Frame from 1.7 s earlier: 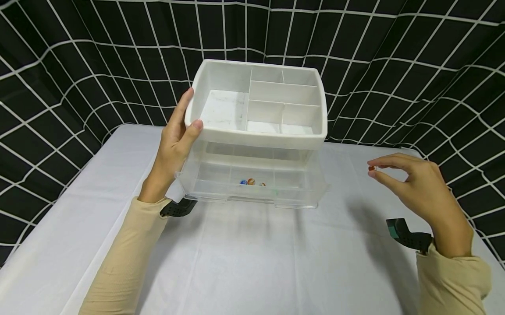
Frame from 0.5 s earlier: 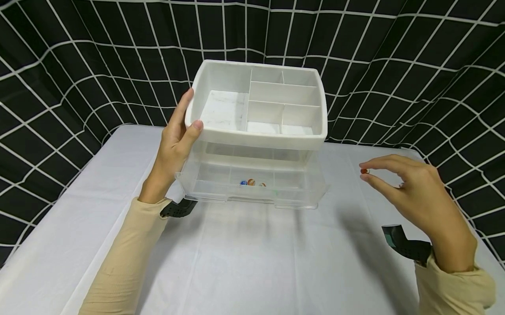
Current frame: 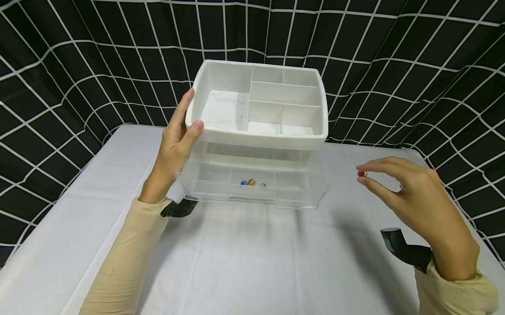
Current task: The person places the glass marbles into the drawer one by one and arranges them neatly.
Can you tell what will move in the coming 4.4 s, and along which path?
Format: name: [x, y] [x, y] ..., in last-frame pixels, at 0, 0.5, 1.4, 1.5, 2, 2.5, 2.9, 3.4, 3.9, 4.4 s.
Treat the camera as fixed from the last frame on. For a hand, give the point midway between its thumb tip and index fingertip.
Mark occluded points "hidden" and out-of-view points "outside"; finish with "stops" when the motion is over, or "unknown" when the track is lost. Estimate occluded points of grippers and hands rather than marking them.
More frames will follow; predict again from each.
red glass marble: [361, 173] [353, 176] [331, 170] [327, 168] [307, 169] [292, 170] [282, 174] [272, 178] [268, 179] [257, 184]
right hand: [365, 177] [357, 178] [334, 173] [330, 172] [312, 173] [297, 174] [288, 178] [278, 183] stops

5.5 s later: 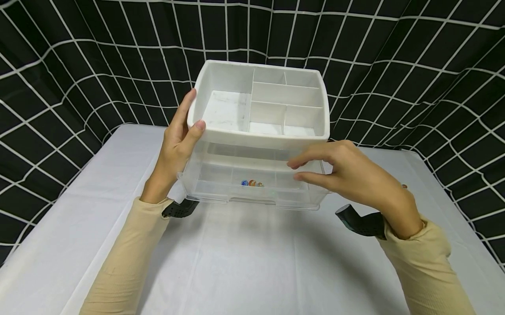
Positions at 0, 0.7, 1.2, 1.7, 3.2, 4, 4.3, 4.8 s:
right hand: [298, 174] [324, 168] [335, 170] [344, 170] [369, 172] [375, 175] [379, 176] [386, 178]

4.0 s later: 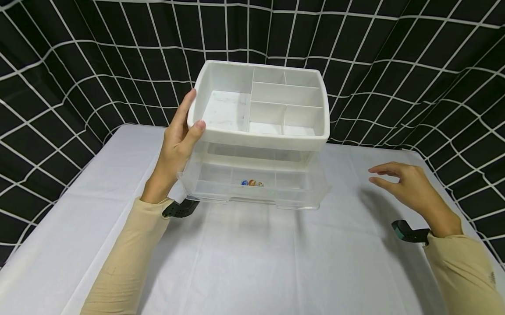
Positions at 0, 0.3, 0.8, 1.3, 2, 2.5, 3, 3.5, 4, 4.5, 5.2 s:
clear glass marble with orange swirl: [405, 186] [405, 186] [405, 186] [405, 186] [405, 186] [405, 186] [402, 189] [398, 191] [395, 190] [393, 188] [388, 181]
right hand: [375, 175] [379, 176] [387, 178] [394, 181] [404, 187] [407, 189] [407, 192] [403, 193] [401, 192] [396, 187] [391, 182]

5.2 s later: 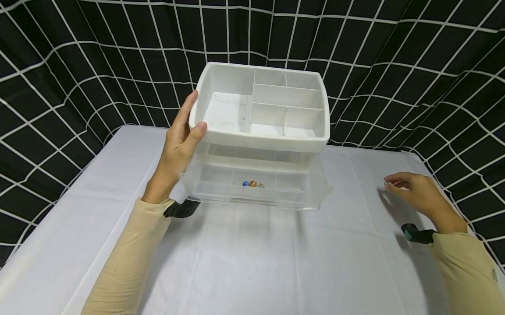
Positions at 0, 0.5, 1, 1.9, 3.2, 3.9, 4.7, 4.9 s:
clear glass marble with orange swirl: [387, 183] [382, 179] [375, 175] [367, 169] [347, 164] [319, 165] [290, 172] [286, 174]
right hand: [390, 184] [385, 180] [378, 176] [368, 171] [351, 169] [325, 170] [296, 176] [292, 179]

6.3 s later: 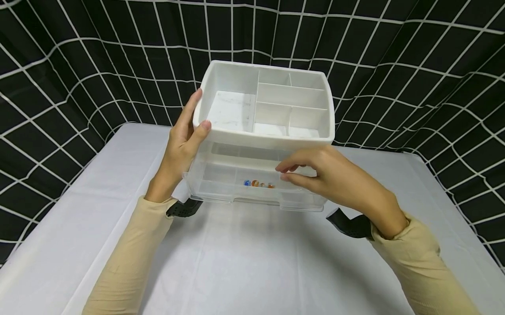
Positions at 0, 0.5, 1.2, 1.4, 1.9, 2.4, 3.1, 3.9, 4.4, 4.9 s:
clear plastic drawer: [258, 183] [258, 183] [258, 183] [258, 183] [258, 183] [258, 183] [258, 181] [258, 166] [261, 155] [261, 156]
right hand: [285, 177] [294, 177] [286, 202] [277, 211] [256, 221] [252, 210] [261, 198] [260, 177] [262, 161] [267, 161]

